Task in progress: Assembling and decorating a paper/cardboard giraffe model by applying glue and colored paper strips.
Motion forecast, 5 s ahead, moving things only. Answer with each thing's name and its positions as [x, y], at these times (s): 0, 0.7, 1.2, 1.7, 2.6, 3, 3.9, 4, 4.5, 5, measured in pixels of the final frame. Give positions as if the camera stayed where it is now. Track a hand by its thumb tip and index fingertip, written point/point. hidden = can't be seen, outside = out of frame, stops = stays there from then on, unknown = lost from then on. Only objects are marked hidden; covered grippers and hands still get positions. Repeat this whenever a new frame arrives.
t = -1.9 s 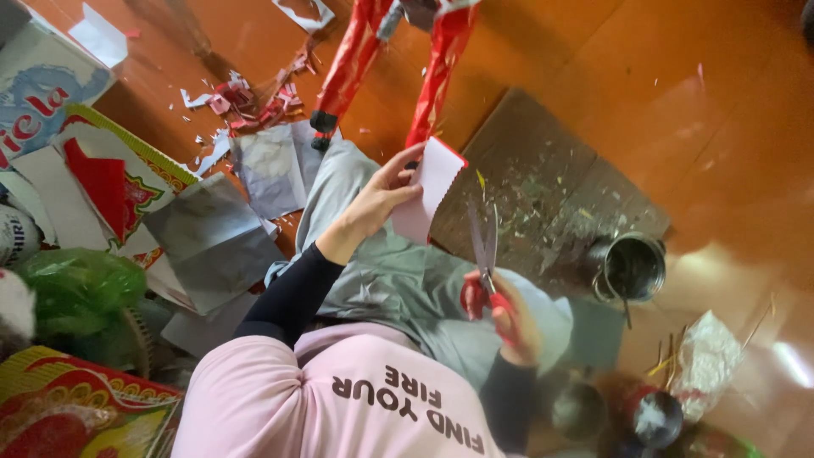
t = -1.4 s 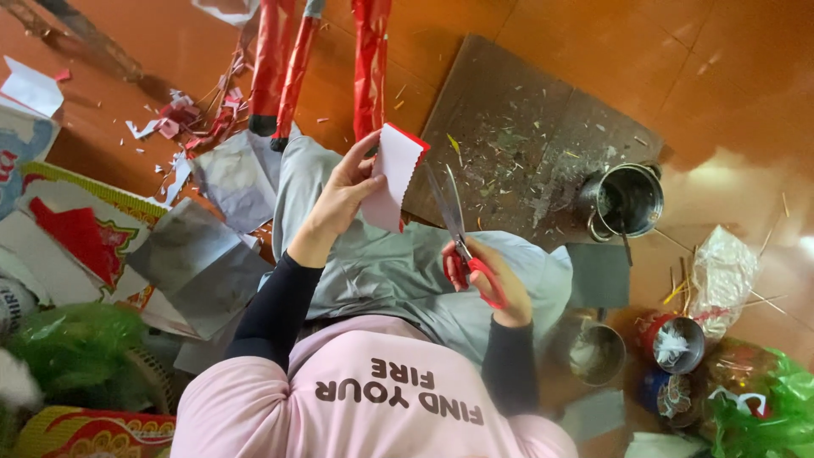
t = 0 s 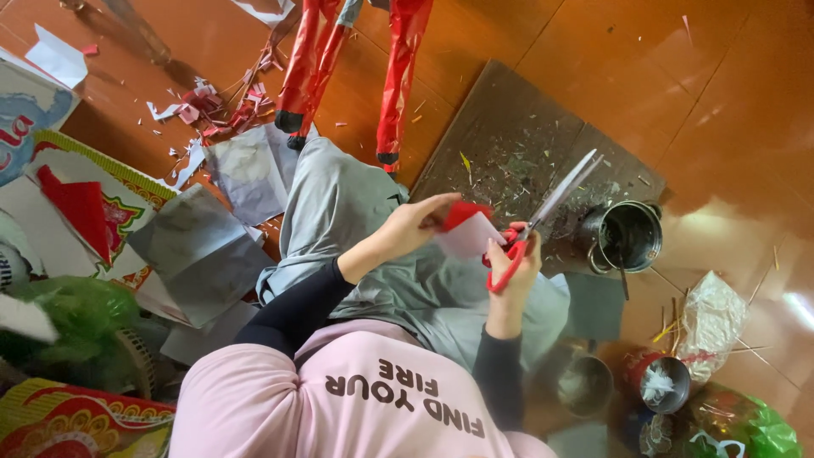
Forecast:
red-handled scissors: [524, 237] [496, 238] [494, 234] [436, 285] [485, 287] [488, 284] [545, 248] stops
thin glue brush: [622, 270] [622, 270] [622, 270] [622, 270] [622, 270] [622, 270] [622, 270] [622, 270] [618, 294] [609, 236]
stack of red-and-white paper strips: [468, 232] [452, 244] [454, 249] [437, 220] [426, 232] [430, 245] [488, 226] [493, 218] [471, 223] [484, 202]
left hand: [434, 234]/[460, 202] [444, 228]/[456, 228] [447, 245]/[465, 227] [435, 196]/[452, 206] [440, 202]/[453, 208] [444, 234]/[451, 245] [456, 242]/[462, 236] [448, 240]/[452, 227] [428, 227]/[433, 216] [433, 223]/[436, 217]
right hand: [489, 242]/[507, 228] [469, 248]/[483, 230] [467, 245]/[483, 225] [437, 285]/[442, 268] [504, 305]/[476, 285] [530, 293]/[478, 290] [538, 206]/[527, 186] [555, 210]/[565, 196] [587, 295]/[591, 295] [574, 279]/[562, 274]

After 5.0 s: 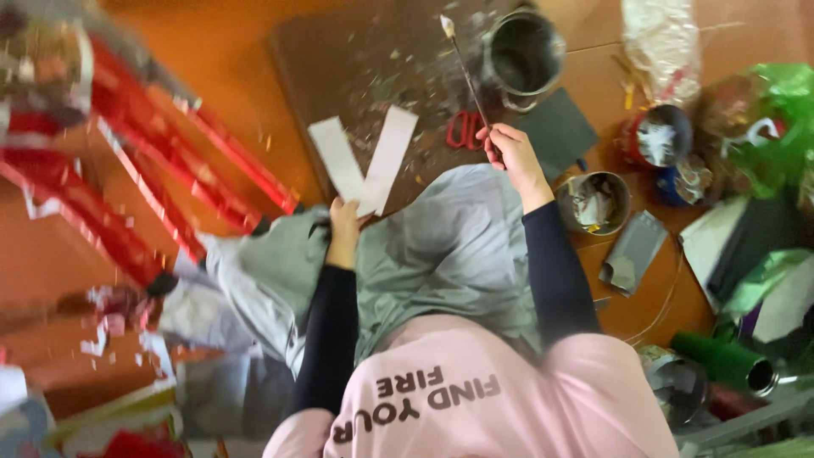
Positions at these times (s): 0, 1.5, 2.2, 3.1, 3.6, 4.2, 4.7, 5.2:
thin glue brush: [468, 79] [383, 186] hidden [509, 62] stops
red paper and bamboo giraffe model: [83, 108] [83, 108] [83, 108] [83, 108] [65, 65] [111, 71] stops
red-and-white serrated paper strip: [341, 163] [357, 157] [352, 167] [324, 205] [328, 201] [316, 209] [325, 203] [351, 261]
left hand: [357, 200]/[355, 190] [357, 193]/[367, 190] [357, 193]/[367, 189] [253, 216]/[235, 209] [211, 196]/[183, 171] [250, 216]/[214, 202] [297, 236]/[287, 234] [334, 272]/[323, 270]
right hand: [489, 134]/[478, 140] [416, 217]/[410, 204] [437, 129]/[432, 113] [330, 185]/[324, 180] [336, 187]/[331, 184] [323, 199]/[319, 195] [337, 163]/[334, 150] [387, 185]/[408, 173]

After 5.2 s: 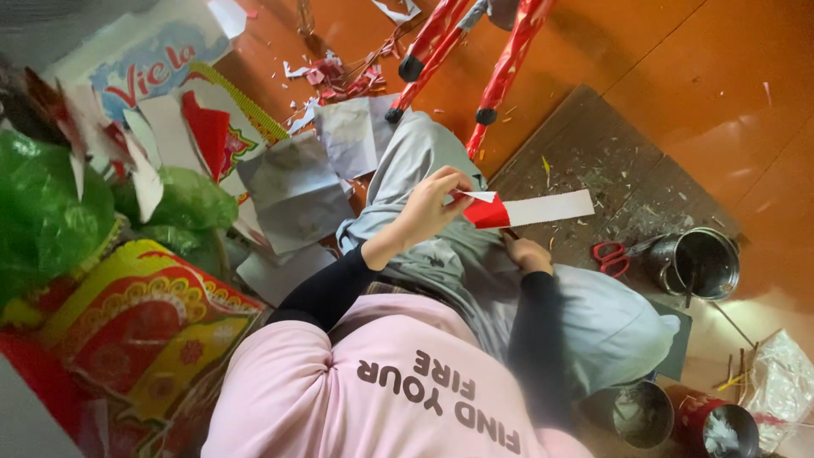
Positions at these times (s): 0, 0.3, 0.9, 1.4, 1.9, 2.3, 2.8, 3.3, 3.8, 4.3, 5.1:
thin glue brush: [691, 282] [691, 282] [691, 282] [691, 282] [691, 282] [691, 282] [691, 282] [691, 282] [691, 282] [691, 282] [687, 260]
red paper and bamboo giraffe model: [483, 25] [483, 25] [483, 25] [483, 25] [483, 25] [483, 25] [483, 25] [468, 32] [470, 21] [466, 21] outside
stack of red-and-white paper strips: [544, 209] [544, 209] [544, 209] [544, 209] [544, 209] [544, 209] [544, 209] [544, 209] [544, 209] [544, 209] [527, 175]
red-and-white serrated paper strip: [486, 209] [492, 233] [499, 210] [487, 184] [471, 98] outside [473, 2] [469, 20] [468, 20] [460, 33] outside
left hand: [469, 201]/[468, 191] [477, 225]/[478, 215] [496, 194]/[496, 184] [497, 149]/[504, 135] [451, 71]/[458, 55] outside outside outside outside/[434, 8] outside/[433, 12] [486, 182]/[490, 165]
right hand: [501, 232]/[515, 247] [525, 246]/[537, 259] [510, 256]/[516, 271] [492, 225]/[503, 220] [473, 154]/[478, 132] outside [536, 36]/[529, 35] [522, 42]/[517, 48] [520, 36]/[541, 15] [509, 50]/[512, 34] [505, 227]/[507, 226]

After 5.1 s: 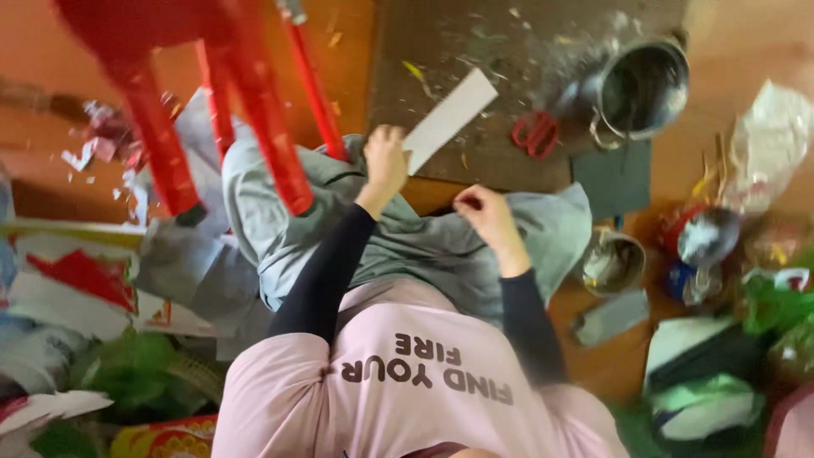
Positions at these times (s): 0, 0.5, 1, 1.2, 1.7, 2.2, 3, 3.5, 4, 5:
thin glue brush: [655, 125] [675, 104] [627, 98] [536, 102] [429, 101] [444, 193] [449, 151] [457, 112] [614, 133] [614, 133]
red-and-white serrated paper strip: hidden hidden [418, 112] [421, 119] [424, 122] [428, 124] [426, 119] [425, 116] [443, 175] [412, 166]
left hand: [410, 152]/[403, 132] [410, 153]/[406, 148] [410, 159]/[405, 146] [414, 164]/[411, 149] [417, 169]/[418, 160] [416, 158]/[427, 158] [413, 154]/[423, 155] [414, 158]/[423, 160] [434, 191]/[445, 192] [405, 163]/[422, 164]
right hand: [458, 202]/[460, 199] [625, 139]/[648, 119] [595, 145]/[590, 135] [534, 156]/[521, 152] [457, 144]/[450, 118] [467, 236]/[461, 216] [471, 200]/[466, 174] [468, 148]/[466, 123] [542, 121]/[541, 101] [433, 191]/[443, 172]

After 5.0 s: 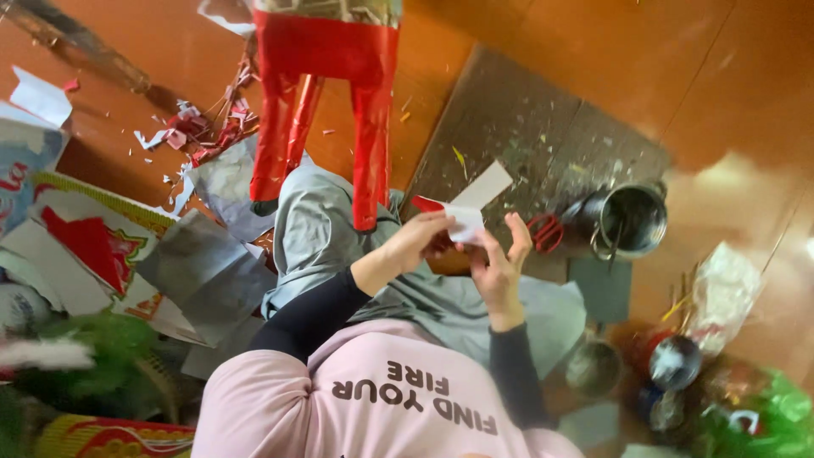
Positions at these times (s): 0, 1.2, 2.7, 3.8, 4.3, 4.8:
thin glue brush: [616, 242] [616, 242] [616, 242] hidden [607, 225] [564, 220]
red paper and bamboo giraffe model: [324, 45] [324, 45] [351, 40] [314, 8] stops
stack of red-and-white paper strips: [481, 190] [481, 190] [481, 190] [481, 190] [461, 189] [473, 196]
red-and-white serrated paper strip: [454, 219] [318, 2] [341, 22] outside stops
left hand: [447, 216]/[460, 221] outside [276, 33]/[289, 16] [294, 256]/[296, 262] [422, 216]/[412, 190] [413, 203]/[410, 200]
right hand: [473, 241]/[488, 227] [438, 31]/[429, 53] [418, 63]/[415, 29] [500, 215]/[497, 212] [578, 248]/[592, 238] [545, 238]/[535, 237]

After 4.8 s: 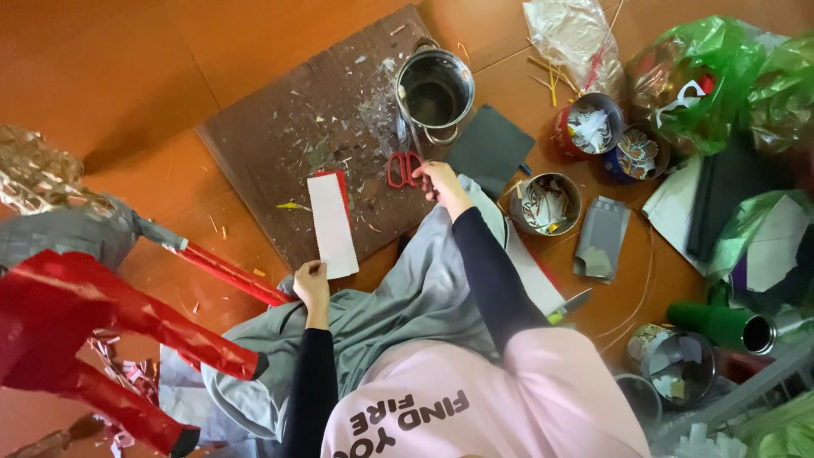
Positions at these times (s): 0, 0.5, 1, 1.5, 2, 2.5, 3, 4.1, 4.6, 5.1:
thin glue brush: [415, 137] [333, 187] [277, 220] [336, 289] [306, 224] [341, 172] [407, 133] stops
stack of red-and-white paper strips: [333, 223] [317, 217] stops
red-and-white serrated paper strip: hidden [311, 226] [315, 226] [321, 224] [315, 218] [313, 224] [304, 244] [283, 275] [32, 303] [58, 246]
left hand: [325, 262]/[321, 262] [325, 257]/[325, 255] [328, 257]/[335, 248] [336, 254]/[342, 248] [330, 251]/[338, 242] [328, 253]/[335, 246] [315, 272]/[322, 261] [251, 316]/[246, 317] outside [7, 319]/outside
right hand: [423, 163]/[417, 171] [377, 201]/[366, 191] [337, 226]/[316, 214] [391, 293]/[376, 284] [356, 239]/[342, 226] [363, 186]/[358, 173] [366, 213]/[355, 196] [303, 254]/[289, 248] [102, 213]/[114, 216] [85, 167]/[133, 183]

